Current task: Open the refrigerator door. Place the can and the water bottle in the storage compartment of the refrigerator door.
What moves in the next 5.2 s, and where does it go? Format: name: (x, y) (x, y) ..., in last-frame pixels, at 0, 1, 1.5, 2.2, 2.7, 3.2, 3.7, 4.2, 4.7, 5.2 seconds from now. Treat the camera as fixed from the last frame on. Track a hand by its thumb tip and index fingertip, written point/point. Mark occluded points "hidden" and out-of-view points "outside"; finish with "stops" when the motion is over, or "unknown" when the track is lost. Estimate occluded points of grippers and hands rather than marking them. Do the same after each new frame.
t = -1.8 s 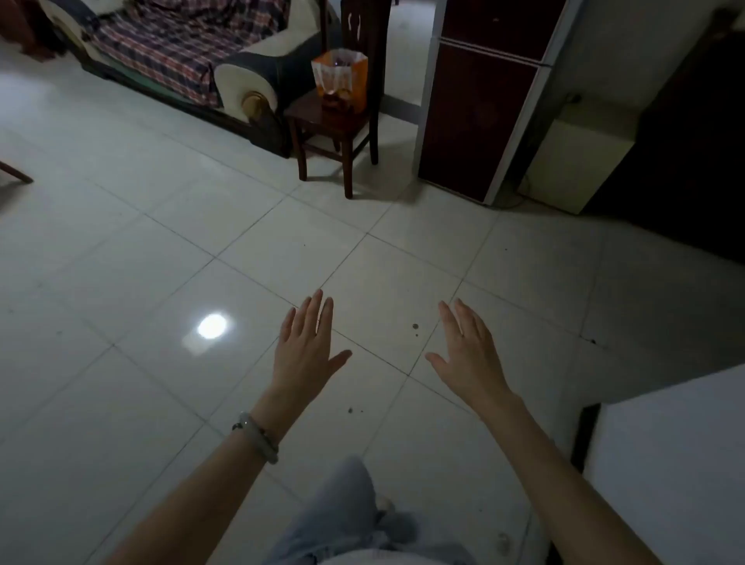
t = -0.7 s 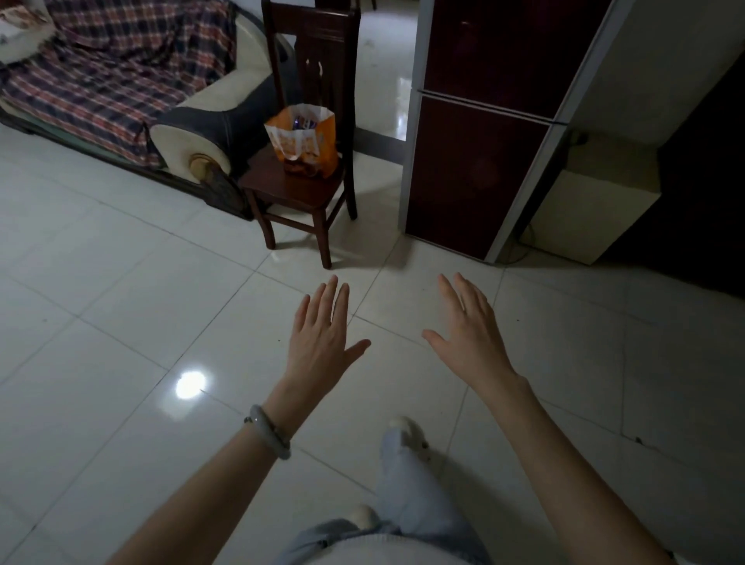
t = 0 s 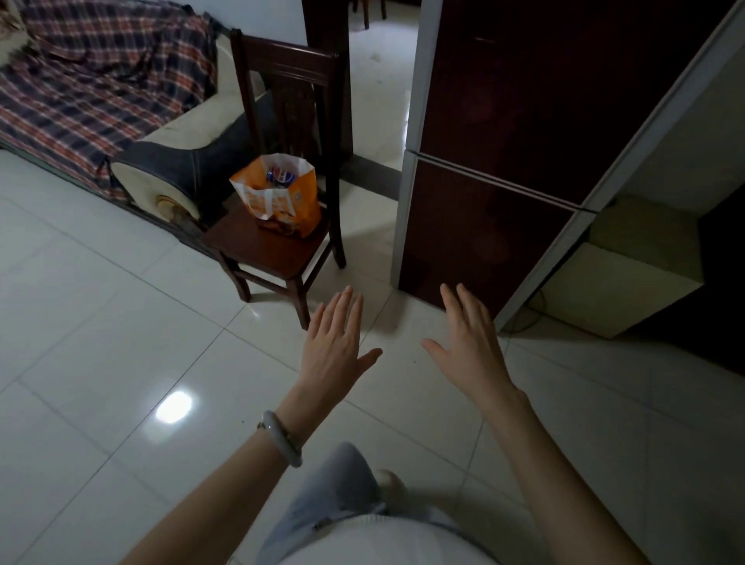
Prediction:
dark red upper refrigerator door: (547, 93) (547, 93) (547, 93) outside outside outside outside outside outside outside
left hand: (381, 348)/(358, 291) (383, 157)/(375, 119) (407, 82)/(400, 39) outside outside (412, 11)/outside (447, 102)/(465, 40) (540, 215)/(585, 152) (566, 204)/(599, 170) (615, 196)/(639, 192)
right hand: (423, 335)/(446, 278) (402, 147)/(420, 113) (430, 78)/(448, 30) outside outside (425, 31)/outside (450, 106)/(506, 26) (594, 183)/(674, 91) (673, 165)/outside outside

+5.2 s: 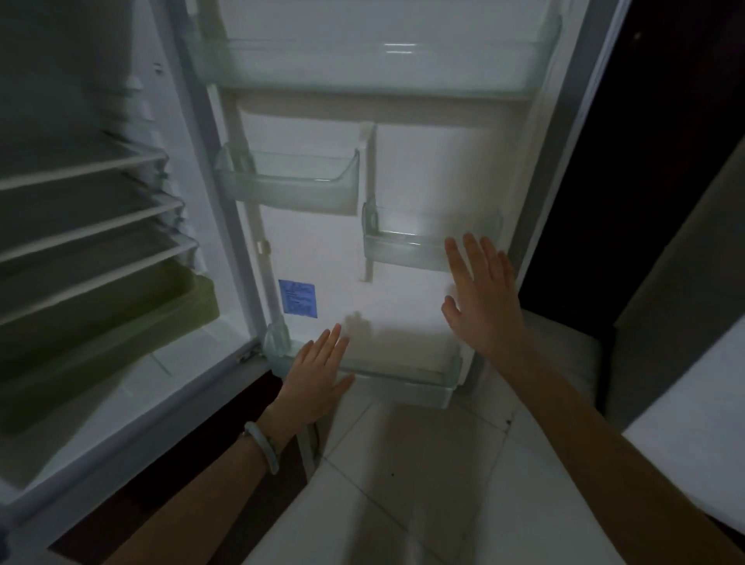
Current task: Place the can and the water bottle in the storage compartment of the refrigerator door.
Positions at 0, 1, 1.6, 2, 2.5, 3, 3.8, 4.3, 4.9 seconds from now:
dark red upper refrigerator door: (378, 186) (373, 173) (369, 170) (364, 207) stops
left hand: (357, 368)/(343, 340) (352, 373)/(339, 366) (354, 376)/(337, 359) (346, 399)/(330, 367) (209, 499)/(161, 474) outside outside outside outside
right hand: (451, 302)/(453, 244) (465, 258)/(464, 201) (460, 246)/(461, 193) (411, 308)/(402, 260) (233, 459)/(202, 405) outside outside outside outside

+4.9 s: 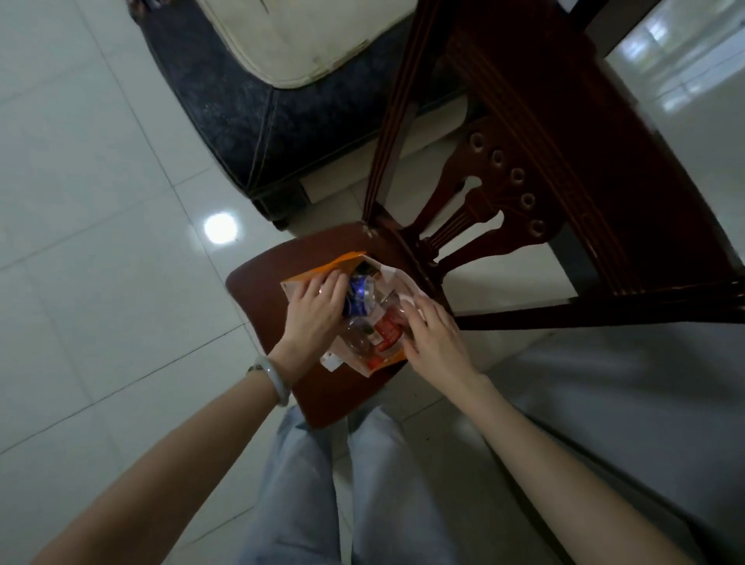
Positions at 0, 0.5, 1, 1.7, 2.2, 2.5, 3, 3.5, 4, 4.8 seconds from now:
blue Pepsi can: (354, 296) (285, 313) (269, 309) (290, 327) (375, 518) outside outside outside outside hidden
red-capped water bottle: (382, 326) (361, 310) (360, 309) (369, 320) outside outside outside outside outside outside
left hand: (352, 322)/(342, 275) (297, 333)/(260, 300) (282, 332)/(241, 293) (306, 358)/(266, 303) outside/(373, 485) outside outside outside outside unknown
right hand: (407, 339)/(407, 300) (357, 331)/(375, 294) (357, 337)/(381, 294) (349, 357)/(392, 300) outside outside outside outside outside unknown

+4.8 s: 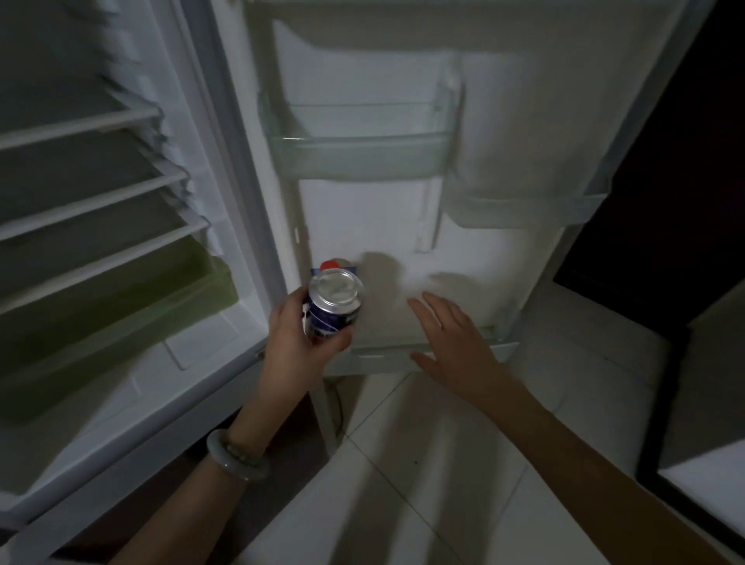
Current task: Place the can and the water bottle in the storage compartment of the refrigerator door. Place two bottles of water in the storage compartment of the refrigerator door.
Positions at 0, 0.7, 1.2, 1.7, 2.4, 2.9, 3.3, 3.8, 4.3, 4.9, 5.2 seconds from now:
blue Pepsi can: (333, 303) (522, 143) (525, 147) (497, 160) (498, 170) stops
left hand: (354, 331)/(319, 284) (562, 167)/(498, 113) (561, 156)/(498, 90) (524, 172)/(477, 140) (373, 435)/(321, 388) outside unknown
right hand: (416, 366)/(417, 306) (552, 326)/(559, 255) (578, 328)/(579, 257) (575, 339)/(571, 272) (419, 433)/(390, 367) outside unknown

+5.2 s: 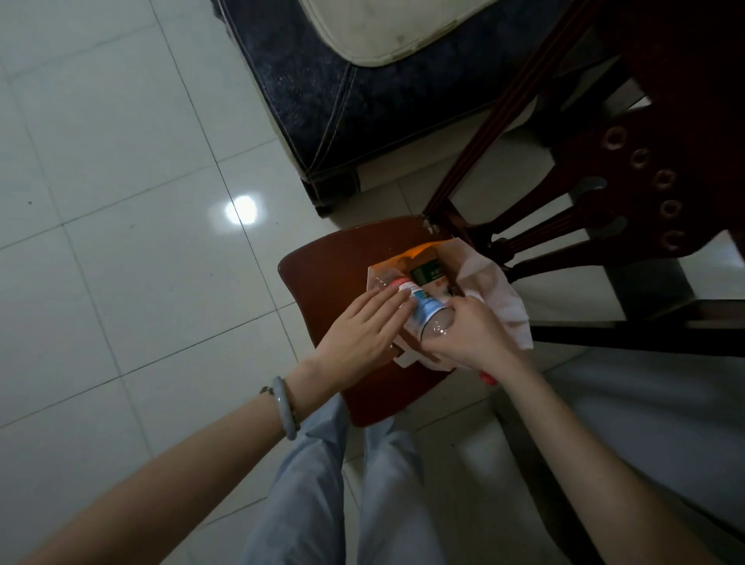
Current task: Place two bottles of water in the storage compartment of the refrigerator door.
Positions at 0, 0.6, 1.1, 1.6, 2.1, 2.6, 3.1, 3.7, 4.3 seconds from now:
red-capped water bottle: (428, 316) (378, 325) (349, 316) (343, 300) (346, 312) (442, 548) hidden hidden hidden
green-capped water bottle: (436, 281) (436, 281) (437, 296) (435, 284) (495, 304) outside hidden hidden hidden
left hand: (391, 351)/(406, 299) (374, 356)/(369, 296) (350, 345)/(334, 294) (349, 334)/(325, 287) (369, 354)/(326, 293) outside/(436, 445) outside unknown
right hand: (416, 337)/(434, 307) (454, 317)/(464, 290) (435, 326)/(449, 307) (438, 303)/(455, 280) (503, 318)/(530, 275) unknown

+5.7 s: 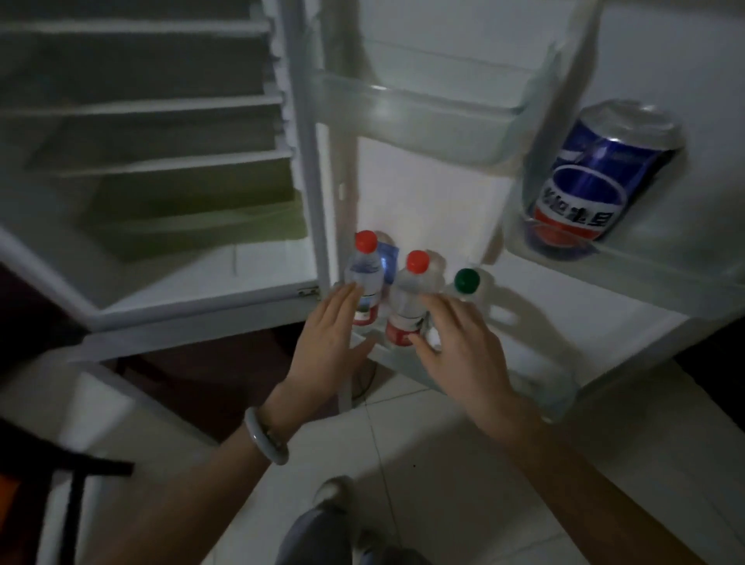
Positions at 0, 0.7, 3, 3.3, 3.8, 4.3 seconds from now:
left hand: (375, 335)/(358, 290) outside outside outside outside outside
right hand: (412, 343)/(422, 301) outside outside outside outside outside

